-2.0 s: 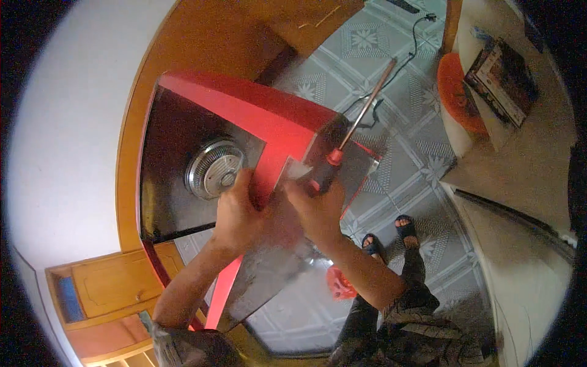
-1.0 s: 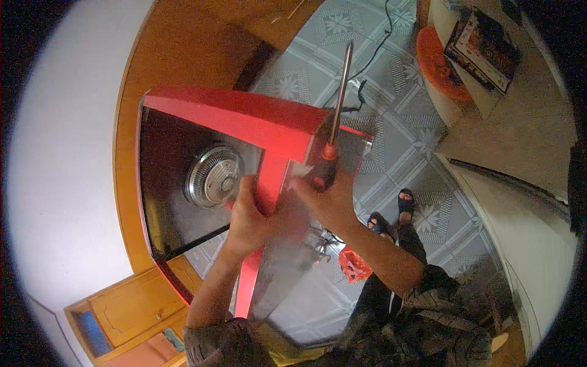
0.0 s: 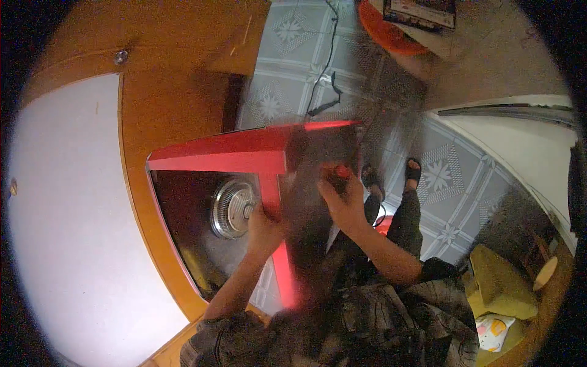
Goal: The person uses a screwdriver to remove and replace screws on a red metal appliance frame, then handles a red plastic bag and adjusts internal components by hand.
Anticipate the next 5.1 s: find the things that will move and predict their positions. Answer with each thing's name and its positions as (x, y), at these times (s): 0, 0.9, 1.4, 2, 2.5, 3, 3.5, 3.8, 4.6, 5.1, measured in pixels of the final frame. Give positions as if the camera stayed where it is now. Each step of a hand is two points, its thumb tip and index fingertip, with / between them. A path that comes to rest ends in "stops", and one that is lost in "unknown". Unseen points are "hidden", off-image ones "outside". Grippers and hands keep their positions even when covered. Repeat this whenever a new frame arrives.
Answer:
long screwdriver with red and black handle: (341, 172) (344, 193) (356, 208) (374, 212) (355, 197) stops
left hand: (286, 216)/(278, 206) (298, 200)/(286, 193) (298, 196)/(283, 192) (294, 207)/(277, 195) (289, 202)/(272, 203) (288, 202)/(274, 206) (289, 205)/(274, 208) (289, 205)/(275, 208) (287, 205)/(273, 208) (291, 208)/(275, 200)
right hand: (315, 183)/(319, 173) (313, 185)/(315, 185) (296, 185)/(294, 183) (374, 222)/(377, 202) (374, 210)/(370, 190) (383, 212)/(371, 187) (385, 211)/(372, 188) (386, 208)/(375, 185) (386, 206)/(373, 182) (383, 203)/(365, 186)

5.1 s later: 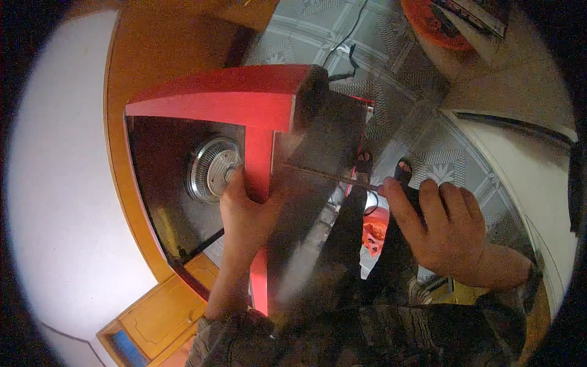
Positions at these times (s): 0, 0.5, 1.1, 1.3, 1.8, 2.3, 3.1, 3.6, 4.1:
long screwdriver with red and black handle: (371, 187) (367, 190) (368, 226) (365, 224) (371, 219) (392, 210) (411, 214) (442, 224) (476, 226)
left hand: (278, 186)/(259, 171) (281, 193)/(259, 168) (285, 188)/(259, 180) (277, 196)/(258, 183) (291, 196)/(267, 175) (291, 210)/(269, 166) (286, 210)/(287, 164) (319, 235)/(294, 163) (330, 243)/(299, 161)
right hand: (408, 206)/(393, 180) (403, 211)/(390, 180) (378, 235)/(363, 244) (378, 231)/(362, 234) (381, 242)/(390, 222) (406, 239)/(416, 207) (419, 243)/(423, 213) (441, 250)/(447, 219) (464, 250)/(473, 217)

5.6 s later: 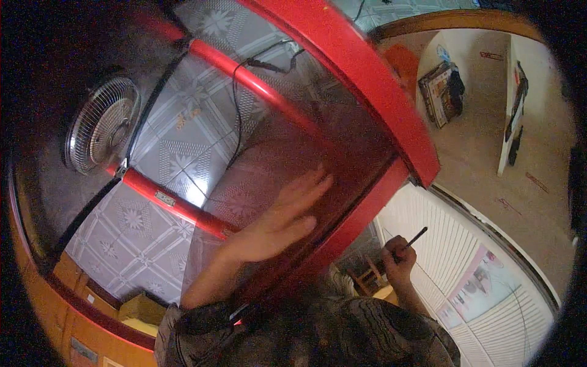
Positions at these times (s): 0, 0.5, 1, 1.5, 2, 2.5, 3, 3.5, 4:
long screwdriver with red and black handle: (406, 246) (356, 202) (352, 206) (288, 219) (299, 227) (312, 203) (299, 182) (314, 173) (343, 170)
left hand: (317, 228)/(327, 181) (309, 219)/(314, 186) (279, 203)/(269, 196) (244, 285)/(228, 272) (252, 291)/(223, 290) (250, 294)/(234, 286) (253, 293)/(225, 286) (254, 293)/(229, 284) (258, 293)/(244, 286)
right hand: (382, 250)/(390, 250) (334, 230)/(344, 213) (343, 232)/(358, 216) (329, 213)/(317, 199) (342, 216)/(320, 210) (341, 207)/(316, 194) (329, 201)/(311, 176) (340, 186)/(324, 169) (366, 180)/(346, 156)

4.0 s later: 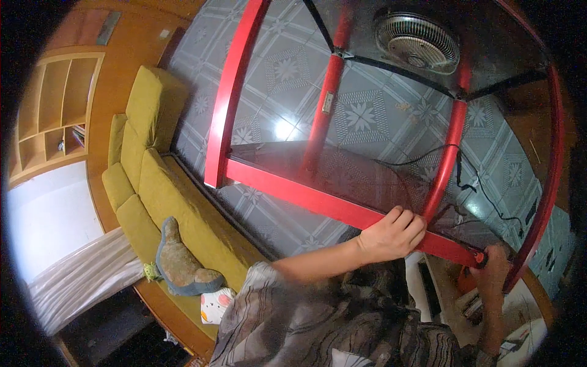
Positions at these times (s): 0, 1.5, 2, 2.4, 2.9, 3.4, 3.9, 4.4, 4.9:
long screwdriver with red and black handle: (475, 254) (469, 253) (466, 249) (496, 222) (458, 220) (455, 218) (449, 218) (443, 217) (460, 211)
left hand: (412, 237)/(419, 222) (408, 232)/(411, 222) (411, 227)/(416, 213) (392, 242)/(406, 221) (382, 237)/(403, 215) (378, 233)/(397, 211) (402, 238)/(419, 219) (394, 240)/(411, 218) (427, 241)/(438, 224)
right hand: (472, 270)/(487, 250) (471, 266)/(484, 249) (465, 266)/(483, 247) (490, 246)/(505, 221) (463, 260)/(467, 247) (457, 263)/(466, 246) (457, 259)/(462, 246) (456, 250)/(456, 244) (458, 243)/(462, 236)

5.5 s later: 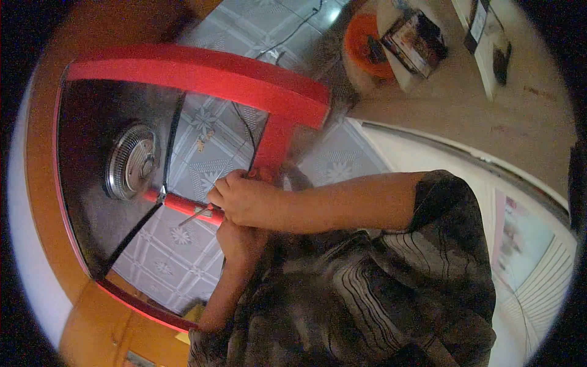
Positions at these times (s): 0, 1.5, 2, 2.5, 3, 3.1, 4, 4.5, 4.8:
long screwdriver with red and black handle: (209, 207) hidden (348, 166) (346, 156) (333, 171) (333, 168) (336, 164) stops
left hand: (264, 218)/(244, 206) (244, 205)/(225, 198) (252, 204)/(234, 196) (248, 200)/(225, 205) (243, 201)/(221, 203) (242, 201)/(220, 204) (244, 202)/(224, 211) (245, 201)/(224, 207) (245, 200)/(224, 205)
right hand: (238, 210)/(234, 196) (384, 169)/(365, 140) (378, 191)/(371, 168) (374, 181)/(364, 153) (361, 186)/(353, 161) (359, 183)/(352, 159) (363, 182)/(357, 160) stops

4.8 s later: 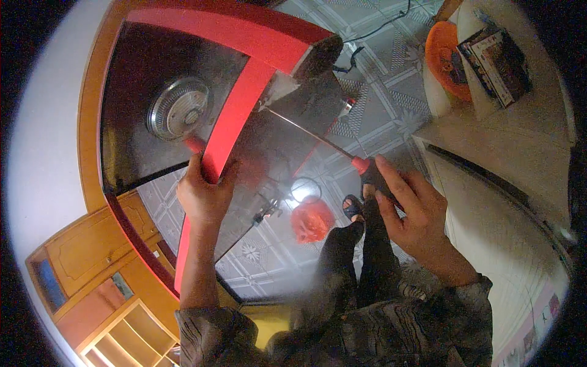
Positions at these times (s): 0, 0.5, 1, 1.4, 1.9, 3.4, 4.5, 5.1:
long screwdriver with red and black handle: (349, 156) (351, 155) (349, 153) (349, 155) (353, 153) (377, 184) (384, 184) (363, 181)
left hand: (235, 162)/(212, 159) (236, 162)/(210, 166) (235, 161)/(210, 163) (235, 164)/(210, 159) (235, 164)/(210, 157) (244, 179)/(229, 166) (245, 181)/(227, 166) (240, 177)/(218, 168)
right hand: (383, 197)/(380, 160) (383, 199)/(381, 161) (381, 198)/(377, 160) (384, 198)/(379, 160) (384, 196)/(381, 158) (405, 218)/(393, 207) (414, 193)/(399, 230) (405, 224)/(405, 194)

